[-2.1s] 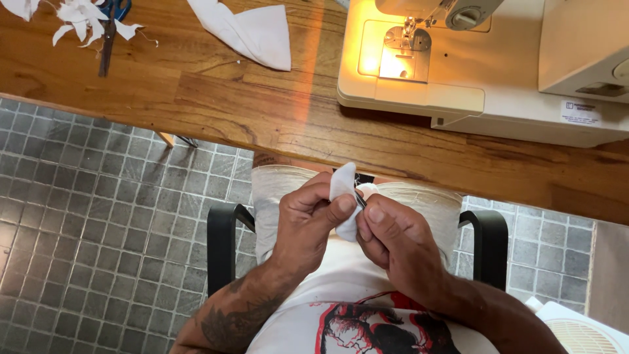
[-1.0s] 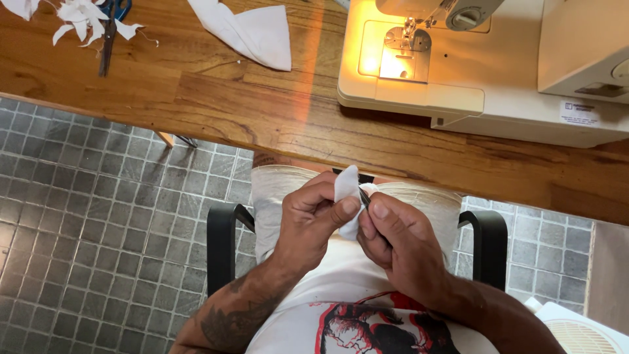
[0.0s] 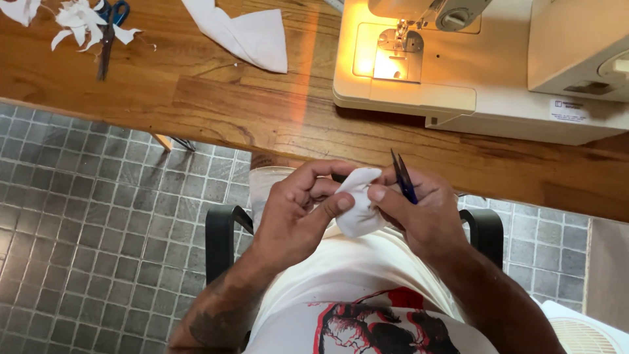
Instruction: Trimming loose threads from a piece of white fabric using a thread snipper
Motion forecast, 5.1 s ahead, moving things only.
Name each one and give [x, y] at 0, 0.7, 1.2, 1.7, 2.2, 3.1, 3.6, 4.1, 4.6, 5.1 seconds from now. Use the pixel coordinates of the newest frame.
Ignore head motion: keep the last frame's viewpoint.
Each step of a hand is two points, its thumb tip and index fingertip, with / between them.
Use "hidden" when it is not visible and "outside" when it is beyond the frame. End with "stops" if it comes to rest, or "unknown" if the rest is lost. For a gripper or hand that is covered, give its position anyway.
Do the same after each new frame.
small curved white fabric piece: [358, 204] [368, 196] [365, 166] [378, 165] [379, 163] [372, 165] [356, 176] [354, 182] stops
blue-handled thread snipper: [404, 179] [418, 153] [427, 164] [449, 142] [481, 134] [487, 122] [413, 181] [407, 177] [419, 177] [409, 189]
left hand: [356, 196]/[355, 167] [368, 209]/[359, 167] [367, 187]/[361, 170] [375, 165]/[367, 166] [367, 166]/[363, 168] [375, 164]/[381, 183] [358, 158]/[359, 162] [351, 160]/[349, 169] [348, 162]/[350, 175] [370, 192]/[358, 185]
right hand: [370, 190]/[374, 187] [382, 163]/[387, 161] [374, 175]/[386, 162] [404, 156]/[436, 174] [429, 135]/[445, 161] [440, 113]/[450, 131] [370, 182]/[372, 176] [372, 177]/[370, 176] [384, 177]/[374, 175] [372, 188]/[371, 185]

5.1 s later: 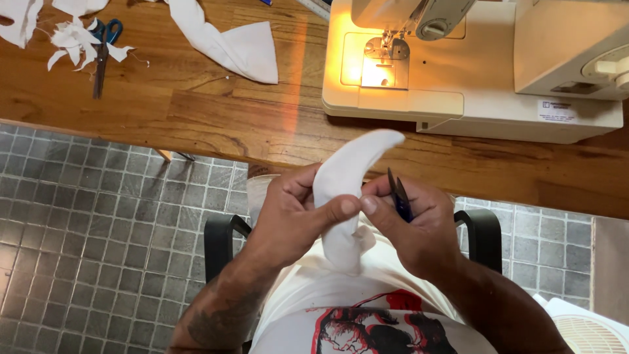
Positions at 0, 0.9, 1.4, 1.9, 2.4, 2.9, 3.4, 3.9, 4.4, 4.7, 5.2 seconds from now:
small curved white fabric piece: [341, 192] [344, 199] [344, 201] [347, 202] [345, 199] [347, 204] [350, 204] [331, 193] stops
blue-handled thread snipper: [400, 197] [400, 183] [398, 190] [400, 181] [419, 192] [402, 188] [393, 179] [367, 232] [363, 216] [360, 212] [359, 209]
left hand: [359, 202]/[348, 195] [350, 197]/[349, 211] [360, 201]/[349, 207] [365, 203]/[363, 204] [349, 200]/[348, 213] [358, 201]/[345, 209] [361, 209]/[352, 217] [342, 201]/[352, 201] [343, 206]/[339, 208] [350, 207]/[346, 203] [349, 201]/[347, 198]
right hand: [363, 197]/[363, 193] [367, 197]/[368, 191] [368, 199]/[367, 197] [374, 207]/[370, 196] [375, 202]/[372, 197] [363, 201]/[365, 197] [366, 201]/[367, 199] [373, 237]/[380, 268] [368, 225]/[379, 262] [364, 224]/[373, 253] [364, 222]/[372, 250]

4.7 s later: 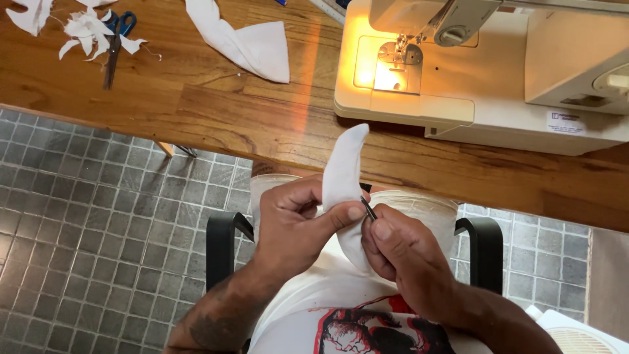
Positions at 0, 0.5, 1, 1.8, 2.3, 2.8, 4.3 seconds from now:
small curved white fabric piece: [344, 193] [345, 191] [350, 196] [341, 206] [355, 207] [355, 207] [346, 211]
blue-handled thread snipper: [371, 212] [370, 210] [408, 211] [426, 165] [407, 189] [405, 184] [399, 180]
left hand: [362, 207]/[358, 203] [361, 201]/[358, 199] [355, 203]/[359, 199] [332, 185]/[338, 210] [361, 198]/[353, 207] [364, 194]/[353, 202] [351, 197]/[354, 199]
right hand: [375, 225]/[382, 254] [375, 223]/[381, 252] [374, 217]/[382, 204] [396, 182]/[390, 189] [375, 199]/[375, 197] [373, 197]/[371, 194] [405, 192]/[378, 197]

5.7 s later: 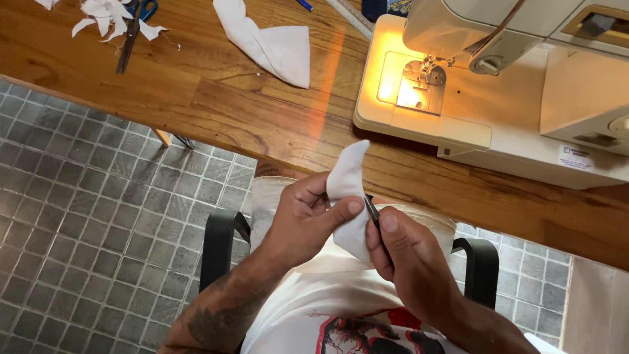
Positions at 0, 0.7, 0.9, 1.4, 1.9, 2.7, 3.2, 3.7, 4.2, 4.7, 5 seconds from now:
small curved white fabric piece: [350, 197] [348, 199] [349, 200] [349, 203] [350, 204] [348, 203] [350, 207] [352, 207] [352, 208] [355, 211] [361, 215]
blue-handled thread snipper: [374, 215] [372, 212] [373, 213] [372, 212] [379, 223] [387, 221] [376, 221] [376, 216] [375, 217] [379, 216] [424, 208]
left hand: [359, 204]/[356, 199] [359, 205]/[355, 205] [360, 206]/[360, 197] [360, 205]/[362, 201] [361, 206]/[359, 211] [355, 202]/[357, 199] [358, 207]/[363, 204] [363, 211]/[365, 209] [363, 208]/[354, 219] [366, 213]/[360, 222] [366, 215]/[371, 202]
right hand: [388, 216]/[374, 252] [383, 217]/[376, 255] [385, 217]/[375, 253] [382, 220]/[380, 261] [390, 222]/[377, 255] [397, 215]/[384, 251] [390, 219]/[379, 258] [388, 223]/[379, 257] [390, 215]/[373, 243] [392, 222]/[383, 258] [439, 217]/[402, 225]

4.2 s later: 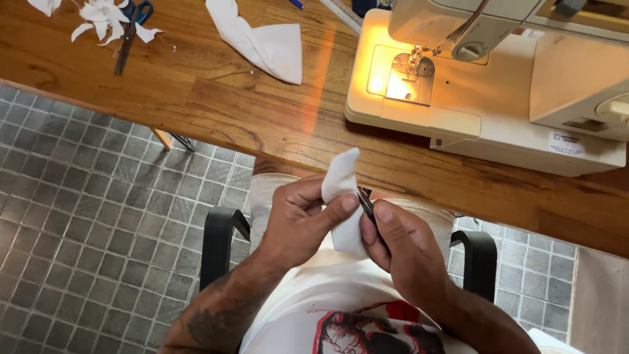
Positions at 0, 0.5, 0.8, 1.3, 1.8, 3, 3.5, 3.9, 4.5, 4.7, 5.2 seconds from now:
small curved white fabric piece: [344, 200] [347, 202] [353, 206] [356, 211] [355, 211] [346, 206] [355, 207] [368, 222] [356, 213] [358, 222] [367, 222]
blue-handled thread snipper: [368, 208] [369, 206] [412, 195] [421, 188] [404, 186] [367, 205] [392, 196] [396, 188] [409, 210] [406, 219] [424, 226]
left hand: [354, 199]/[346, 210] [357, 204]/[352, 213] [357, 206]/[364, 194] [353, 194]/[355, 199] [349, 186]/[356, 209] [347, 177]/[343, 203] [352, 183]/[355, 200] [366, 206]/[364, 207] [365, 198]/[360, 196] [367, 199]/[360, 197] [367, 200]/[364, 199]
right hand: [383, 205]/[366, 234] [381, 211]/[374, 246] [425, 203]/[391, 214] [376, 191]/[375, 191] [372, 199]/[369, 199] [374, 214]/[383, 251] [395, 203]/[390, 236] [377, 195]/[386, 190] [364, 219]/[371, 210] [365, 225]/[372, 212] [375, 209]/[378, 207]

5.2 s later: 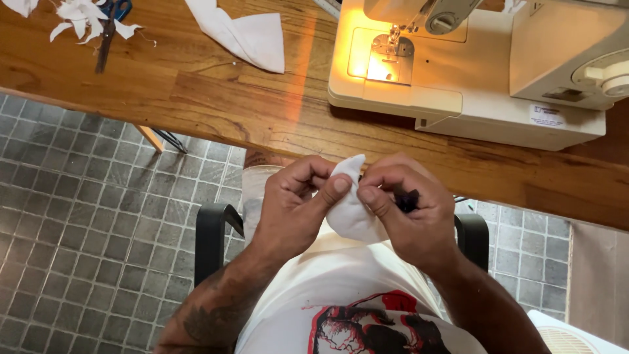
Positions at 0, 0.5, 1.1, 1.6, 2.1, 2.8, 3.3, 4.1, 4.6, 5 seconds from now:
small curved white fabric piece: [351, 202] [342, 186] [324, 180] [329, 172] [340, 182] [330, 175] [330, 173] [333, 175] stops
blue-handled thread snipper: [406, 201] [402, 183] [469, 152] [384, 180] [396, 138] [378, 188] [351, 177] [353, 174] [353, 166] [354, 172]
left hand: [351, 180]/[348, 180] [335, 156]/[335, 158] [320, 145]/[320, 152] [325, 138]/[323, 140] [338, 149]/[341, 157] [331, 147]/[335, 160] [335, 153]/[342, 160] [336, 155]/[344, 159] [340, 160]/[344, 163] [342, 162]/[350, 163]
right hand: [358, 187]/[361, 185] [364, 167]/[367, 164] [439, 129]/[433, 138] [341, 182]/[342, 174] [359, 137]/[359, 141] [384, 180]/[355, 207] [354, 180]/[355, 215] [355, 176]/[352, 210] stops

